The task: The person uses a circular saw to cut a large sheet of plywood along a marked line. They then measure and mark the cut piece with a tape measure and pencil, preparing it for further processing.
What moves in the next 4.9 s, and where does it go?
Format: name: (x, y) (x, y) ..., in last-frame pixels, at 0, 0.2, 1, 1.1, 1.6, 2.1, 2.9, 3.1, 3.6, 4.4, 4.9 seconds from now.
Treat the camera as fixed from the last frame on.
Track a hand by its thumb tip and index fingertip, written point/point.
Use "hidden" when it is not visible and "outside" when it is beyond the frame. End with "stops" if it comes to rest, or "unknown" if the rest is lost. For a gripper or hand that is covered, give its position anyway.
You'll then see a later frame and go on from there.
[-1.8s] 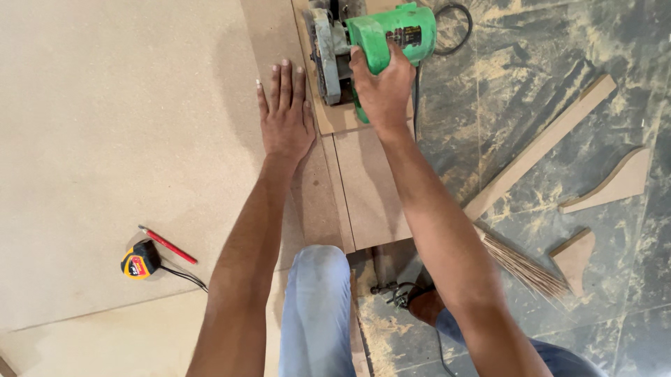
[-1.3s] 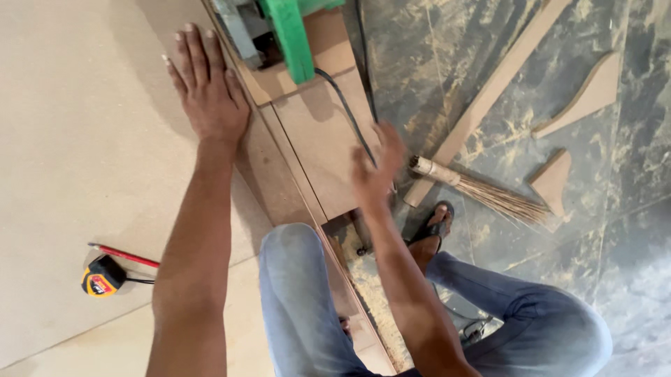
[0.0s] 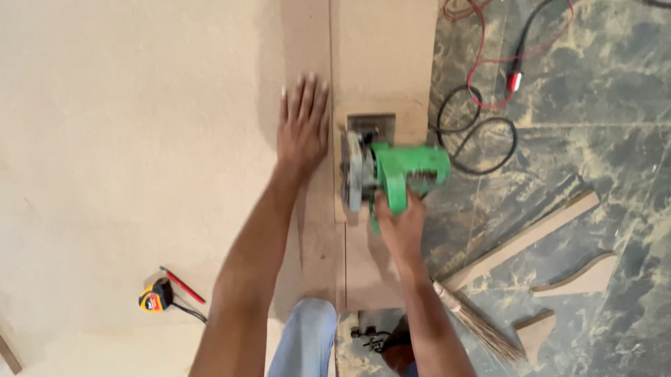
green circular saw: (388, 173) (388, 188) (389, 169) (390, 167) (391, 153) (391, 187) (385, 197) (388, 175) (392, 135) (394, 70) (395, 54)
long narrow wooden guide strip: (312, 173) (313, 113) outside outside outside (309, 109) (307, 129) (307, 125) (308, 116) (308, 98) outside
left hand: (326, 116)/(323, 84) (324, 5)/outside outside outside outside (326, 50)/(321, 8) (325, 118)/(325, 83) (326, 117)/(325, 81) (326, 118)/(325, 84) (325, 73)/(323, 37) outside
right hand: (381, 196)/(379, 198) (379, 212)/(376, 218) (370, 67)/(374, 69) (371, 60)/(375, 62) (387, 109)/(392, 109) (381, 210)/(388, 206) (378, 223)/(382, 219) (378, 199)/(383, 199) (382, 148)/(385, 154) (384, 74)/(386, 83) (385, 57)/(389, 65)

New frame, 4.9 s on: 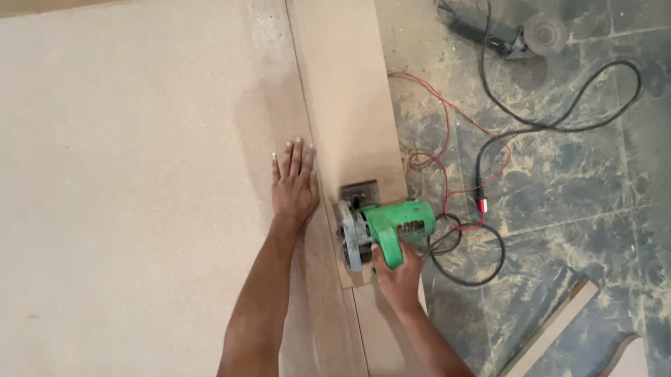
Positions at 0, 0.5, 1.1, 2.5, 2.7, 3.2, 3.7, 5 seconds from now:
green circular saw: (381, 226) (359, 138) (350, 105) outside outside (430, 74) (442, 86) (429, 183)
long narrow wooden guide strip: (302, 188) (299, 195) (302, 191) (288, 104) (287, 104) (290, 113) (293, 123) (324, 302)
left hand: (312, 173)/(309, 145) (312, 171)/(308, 143) (304, 127)/(297, 100) (286, 45)/(281, 15) (285, 46)/(281, 14) (285, 47)/(281, 15) (283, 42)/(281, 14) (293, 360)/(285, 335)
right hand: (375, 246)/(379, 250) (359, 158)/(359, 162) (351, 129)/(352, 133) outside outside (465, 114)/(454, 108) (448, 142)/(434, 137) (291, 248)/(321, 217)

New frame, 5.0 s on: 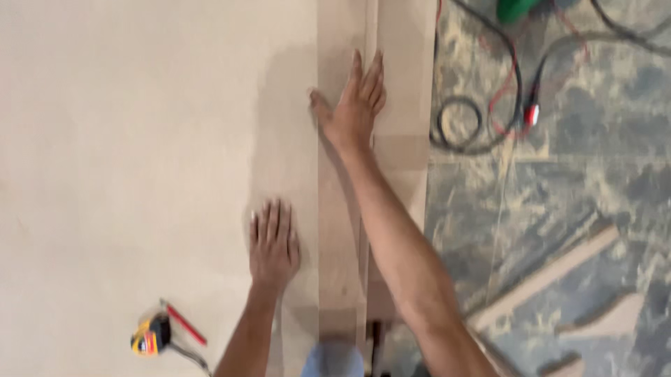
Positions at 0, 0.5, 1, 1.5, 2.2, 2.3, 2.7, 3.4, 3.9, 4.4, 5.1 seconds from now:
yellow and black tape measure: (151, 335) (151, 335) (151, 335) (158, 332) outside outside outside outside (343, 371) (321, 353) (391, 354)
red pencil: (185, 323) (185, 323) (185, 323) (185, 323) (201, 321) (224, 323) outside (362, 369) (341, 358) (311, 358) (390, 342)
long narrow wooden guide strip: (341, 168) (345, 263) (371, 308) (397, 287) (386, 323) stops
left hand: (292, 234)/(286, 207) (295, 243)/(289, 215) (342, 356)/(347, 330) (177, 343)/(131, 345) outside outside outside (160, 372)/(164, 362) (101, 360)/(110, 359) (96, 352)/(107, 354) (316, 371)/(315, 360)
right hand: (311, 97)/(358, 54) (379, 297)/(408, 279) (359, 345)/(394, 335) (398, 339)/(407, 339) (223, 344)/(211, 337) (248, 344)/(238, 332) outside outside/(364, 366) (326, 369)/(347, 359) (294, 372)/(318, 362) (378, 352)/(397, 347)

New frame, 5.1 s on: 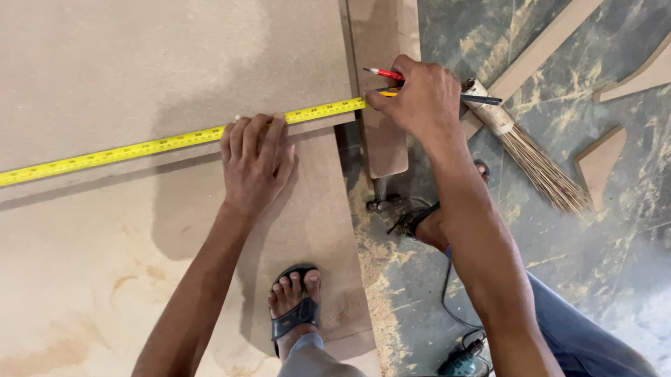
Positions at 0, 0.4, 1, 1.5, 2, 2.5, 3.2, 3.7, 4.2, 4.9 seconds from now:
yellow and black tape measure: (390, 95) (387, 94) (383, 93) (382, 97) (381, 99) (381, 98) (379, 97) (379, 98) (387, 80) outside
red pencil: (386, 73) (383, 71) (380, 70) (388, 67) (383, 72) (379, 72) (376, 70) (376, 71) (384, 59) outside
left hand: (287, 145)/(278, 117) (295, 145)/(282, 116) (295, 145)/(283, 114) (291, 145)/(279, 116) (292, 143)/(286, 118) (291, 142)/(280, 114) (289, 140)/(278, 114) (288, 141)/(279, 113) (328, 184)/(330, 161) outside
right hand: (371, 97)/(398, 82) (369, 98)/(396, 83) (367, 98)/(392, 82) (373, 93)/(393, 88) (373, 96)/(390, 86) (368, 94)/(392, 82) (369, 93)/(392, 80) (366, 94)/(390, 81) (366, 81)/(391, 77) outside

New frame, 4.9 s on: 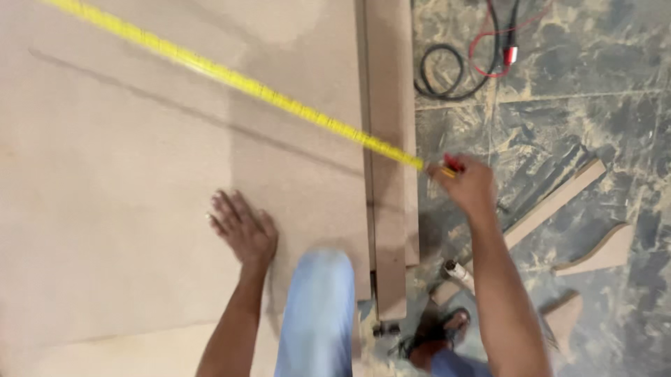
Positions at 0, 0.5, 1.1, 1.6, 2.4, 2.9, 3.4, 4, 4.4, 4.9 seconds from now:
yellow and black tape measure: (448, 172) (494, 120) outside outside outside outside outside outside outside outside
red pencil: (453, 162) (504, 111) outside outside outside outside outside outside outside outside
left hand: (261, 211)/(231, 192) (297, 80)/(282, 55) outside outside outside outside outside outside outside outside
right hand: (426, 171)/(445, 173) (482, 113)/(495, 127) outside outside outside outside outside outside outside outside

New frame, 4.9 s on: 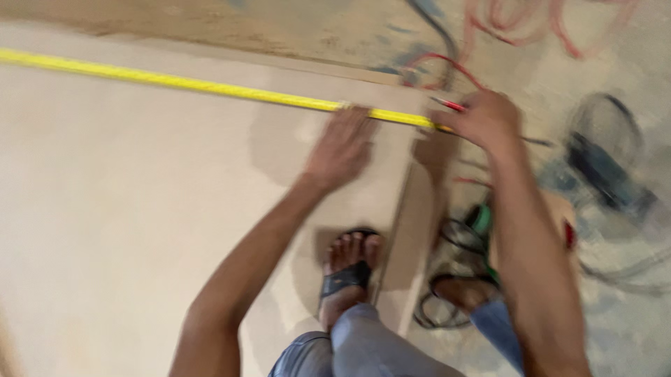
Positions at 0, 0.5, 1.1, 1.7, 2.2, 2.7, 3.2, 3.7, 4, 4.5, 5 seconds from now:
yellow and black tape measure: (446, 127) (442, 123) (442, 121) (444, 123) (428, 125) (413, 120) (411, 147) (416, 149) (498, 261) outside hidden
red pencil: (451, 105) (446, 103) (445, 100) (450, 100) (440, 108) (428, 106) (427, 143) (434, 143) (516, 239) outside hidden
left hand: (369, 147)/(373, 119) (368, 143)/(372, 118) (368, 143)/(371, 117) (367, 144)/(372, 122) (264, 191)/(257, 173) (240, 213)/(227, 196) (284, 158)/(268, 128) (295, 148)/(275, 114) (279, 191)/(277, 188) unknown
right hand: (433, 120)/(462, 121) (431, 121)/(460, 123) (428, 119)/(459, 122) (434, 114)/(458, 117) (422, 128)/(432, 121) (408, 118)/(423, 113) (394, 143)/(427, 136) (402, 149)/(422, 139) (514, 258)/(501, 245) outside unknown

